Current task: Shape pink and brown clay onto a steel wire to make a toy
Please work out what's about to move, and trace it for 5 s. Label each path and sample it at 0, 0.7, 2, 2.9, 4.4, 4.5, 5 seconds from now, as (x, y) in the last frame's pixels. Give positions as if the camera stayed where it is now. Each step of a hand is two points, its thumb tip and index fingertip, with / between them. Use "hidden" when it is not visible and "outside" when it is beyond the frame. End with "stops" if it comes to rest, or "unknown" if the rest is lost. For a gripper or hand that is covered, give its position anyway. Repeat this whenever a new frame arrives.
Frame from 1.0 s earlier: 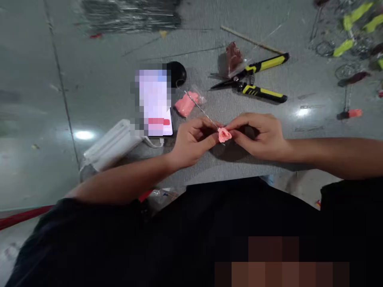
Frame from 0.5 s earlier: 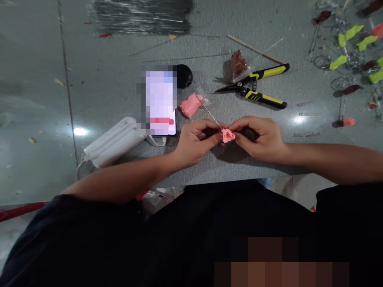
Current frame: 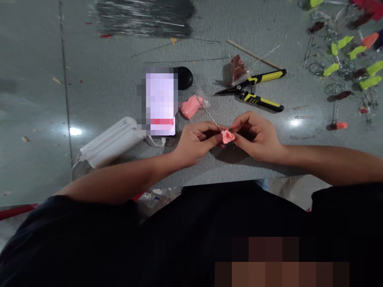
pink clay rose on a steel wire frame: (227, 136) (230, 166) (219, 117) (216, 122) (217, 130) stops
left hand: (230, 138)/(227, 136) (233, 171)/(228, 163) (211, 119)/(217, 125) (220, 130)/(215, 126) (224, 146)/(219, 133) (223, 144)/(219, 133) (225, 138)/(219, 132)
right hand: (228, 137)/(231, 132) (178, 112)/(171, 79) (227, 127)/(237, 120) (219, 135)/(230, 126) (224, 133)/(229, 121) (225, 133)/(230, 120) (225, 134)/(224, 126)

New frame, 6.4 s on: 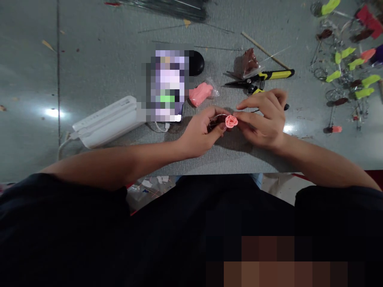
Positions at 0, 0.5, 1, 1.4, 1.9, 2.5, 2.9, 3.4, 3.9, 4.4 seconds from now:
pink clay rose on a steel wire frame: (230, 121) (231, 123) (231, 128) (231, 133) stops
left hand: (233, 125)/(231, 119) (228, 126)/(232, 120) (223, 126)/(230, 123) (225, 129)/(230, 128) (226, 132)/(231, 130) (227, 132)/(232, 132) (227, 129)/(229, 129) (230, 131)/(233, 130) (230, 129)/(231, 130) (232, 129)/(229, 131)
right hand: (231, 119)/(230, 117) (236, 122)/(233, 119) (239, 126)/(234, 124) (240, 130)/(228, 130) (238, 134)/(229, 132) (238, 136)/(230, 136) (236, 135)/(232, 134) (236, 133)/(236, 134) (235, 131)/(233, 132) (236, 132)/(227, 135)

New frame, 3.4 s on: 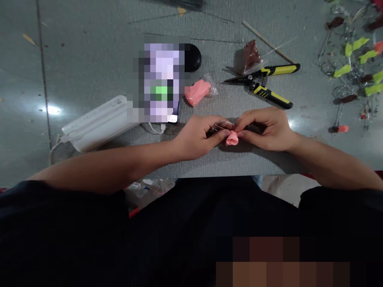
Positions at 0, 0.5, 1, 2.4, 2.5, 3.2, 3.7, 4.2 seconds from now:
left hand: (230, 133)/(233, 131) (230, 131)/(231, 132) (231, 132)/(229, 134) (230, 132)/(228, 126) (230, 131)/(228, 126) (229, 127)/(228, 124) (228, 130)/(230, 127) (228, 131)/(230, 130)
right hand: (236, 136)/(236, 136) (235, 134)/(233, 134) (235, 135)/(226, 138) (232, 137)/(233, 137) (233, 136)/(232, 138) (233, 136)/(223, 138) stops

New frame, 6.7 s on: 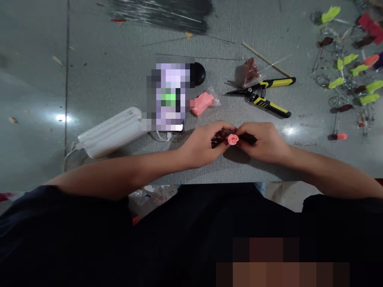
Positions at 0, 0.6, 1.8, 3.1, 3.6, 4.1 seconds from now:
pink clay rose on a steel wire frame: (232, 140) (232, 147) (232, 147) (231, 146) (231, 152) (230, 151)
left hand: (232, 143)/(236, 133) (235, 158)/(237, 150) (236, 156)/(235, 150) (234, 155)/(235, 150) (232, 158)/(235, 155) (231, 157)/(234, 154)
right hand: (236, 139)/(233, 142) (200, 101)/(190, 80) (191, 109)/(184, 90) (191, 120)/(182, 92) (189, 121)/(182, 97) (188, 113)/(184, 88)

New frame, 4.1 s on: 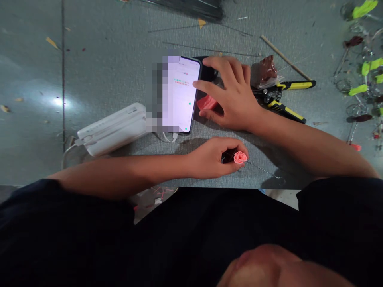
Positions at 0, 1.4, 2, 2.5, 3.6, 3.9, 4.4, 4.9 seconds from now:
pink clay rose on a steel wire frame: (241, 158) (241, 158) (241, 157) (240, 159) (237, 140) (238, 137) (239, 140) (240, 141)
left hand: (241, 165)/(245, 162) (241, 165)/(245, 162) (244, 164)/(247, 158) (245, 165)/(245, 156) (239, 150)/(241, 132) (237, 147)/(241, 127) (238, 148)/(240, 126) (238, 143)/(242, 142)
right hand: (198, 114)/(194, 86) (198, 126)/(190, 92) (199, 124)/(194, 94) (199, 122)/(196, 97) (261, 102)/(252, 101) (248, 138)/(245, 128) (246, 138)/(237, 137) (252, 137)/(239, 138)

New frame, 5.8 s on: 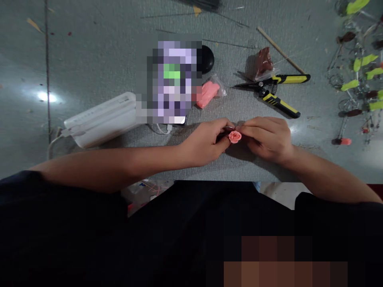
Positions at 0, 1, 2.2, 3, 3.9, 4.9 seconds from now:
pink clay rose on a steel wire frame: (235, 136) (234, 140) (233, 137) (234, 135) (237, 128) (236, 125)
left hand: (236, 137)/(232, 139) (229, 139)/(234, 138) (230, 133)/(232, 137) (236, 132)/(236, 135) (217, 133)/(229, 120) (230, 153)/(233, 135)
right hand: (243, 135)/(233, 134) (247, 137)/(241, 137) (246, 133)/(239, 134) (241, 133)/(236, 130) (245, 122)/(237, 124) (252, 121)/(243, 125)

